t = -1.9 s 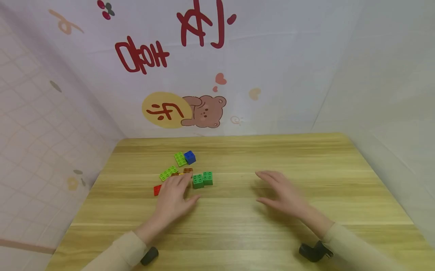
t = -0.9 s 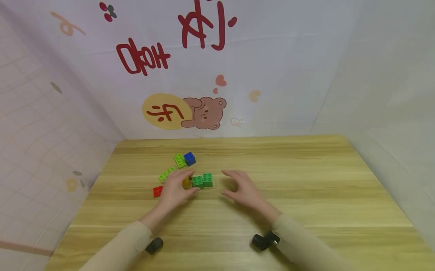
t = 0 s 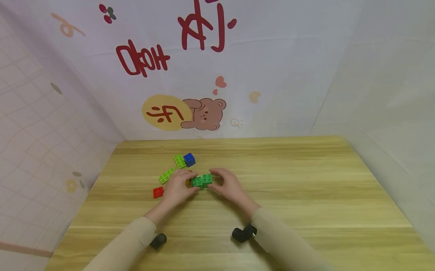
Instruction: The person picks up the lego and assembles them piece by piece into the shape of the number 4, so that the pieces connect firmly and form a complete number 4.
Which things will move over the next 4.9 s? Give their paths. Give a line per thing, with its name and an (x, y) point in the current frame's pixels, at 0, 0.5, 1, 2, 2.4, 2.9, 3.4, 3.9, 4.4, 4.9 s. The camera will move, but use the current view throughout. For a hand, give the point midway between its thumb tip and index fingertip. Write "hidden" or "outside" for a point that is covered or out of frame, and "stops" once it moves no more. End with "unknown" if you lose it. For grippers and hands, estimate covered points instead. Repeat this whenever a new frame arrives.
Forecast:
green square brick: (197, 182) (197, 183) (204, 182) (218, 181) (223, 178) (231, 177) (235, 177) stops
green square brick: (207, 180) (212, 181) (229, 180) (234, 182) (234, 183) (236, 185) stops
left hand: (198, 182) (200, 183) (206, 181) (220, 180) (225, 178) (234, 175) (238, 175) stops
right hand: (209, 178) (214, 180) (232, 180) (238, 182) stops

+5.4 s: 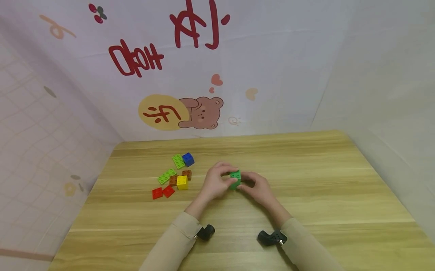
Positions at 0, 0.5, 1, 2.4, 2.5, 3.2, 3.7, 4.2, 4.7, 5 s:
left hand: (239, 175) (239, 174) (231, 173) (174, 168) (171, 169) (166, 175) (167, 176) (167, 176) (164, 176) (163, 176)

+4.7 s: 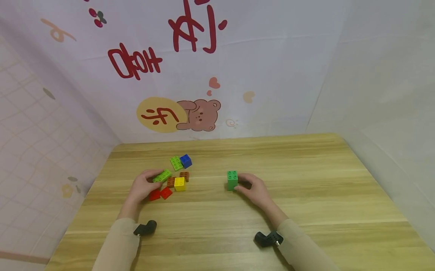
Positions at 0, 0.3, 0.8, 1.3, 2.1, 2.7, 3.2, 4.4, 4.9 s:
lime green flat plate: (162, 176) (161, 176) (162, 173) (176, 171) (212, 176) (221, 174) (226, 174) stops
left hand: (161, 178) (160, 178) (161, 175) (176, 172) (213, 176) (223, 175) (228, 175) stops

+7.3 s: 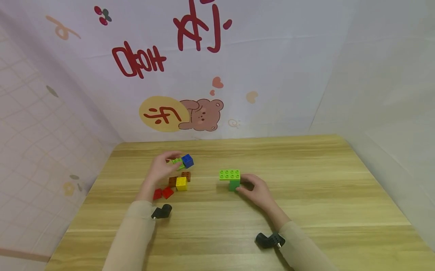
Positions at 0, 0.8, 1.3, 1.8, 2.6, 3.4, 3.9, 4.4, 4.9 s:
lime green flat plate: (178, 163) (179, 162) (178, 162) (179, 165) (175, 168) (170, 168) (173, 166) (185, 164) (199, 167)
left hand: (181, 159) (178, 160) (179, 161) (180, 164) (177, 169) (172, 169) (176, 167) (187, 166) (202, 169)

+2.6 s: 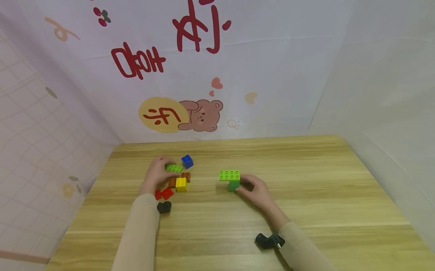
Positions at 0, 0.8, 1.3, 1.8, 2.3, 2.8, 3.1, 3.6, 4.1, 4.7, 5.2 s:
lime green flat plate: (175, 169) (170, 169) (173, 167) (185, 165) (199, 167) (210, 171) (213, 172) (217, 172) stops
left hand: (176, 170) (172, 170) (175, 168) (187, 167) (201, 169) (213, 172) (216, 173) (220, 173) stops
right hand: (237, 185) (238, 184) (239, 182) (239, 177) stops

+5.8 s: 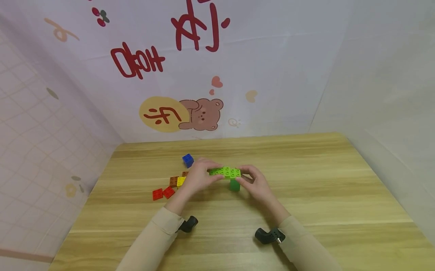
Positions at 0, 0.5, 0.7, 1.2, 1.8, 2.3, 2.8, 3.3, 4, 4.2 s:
left hand: (224, 172) (224, 172) (225, 172) (225, 172) (225, 173) (225, 173) (220, 171) (204, 172) (165, 181) (159, 185)

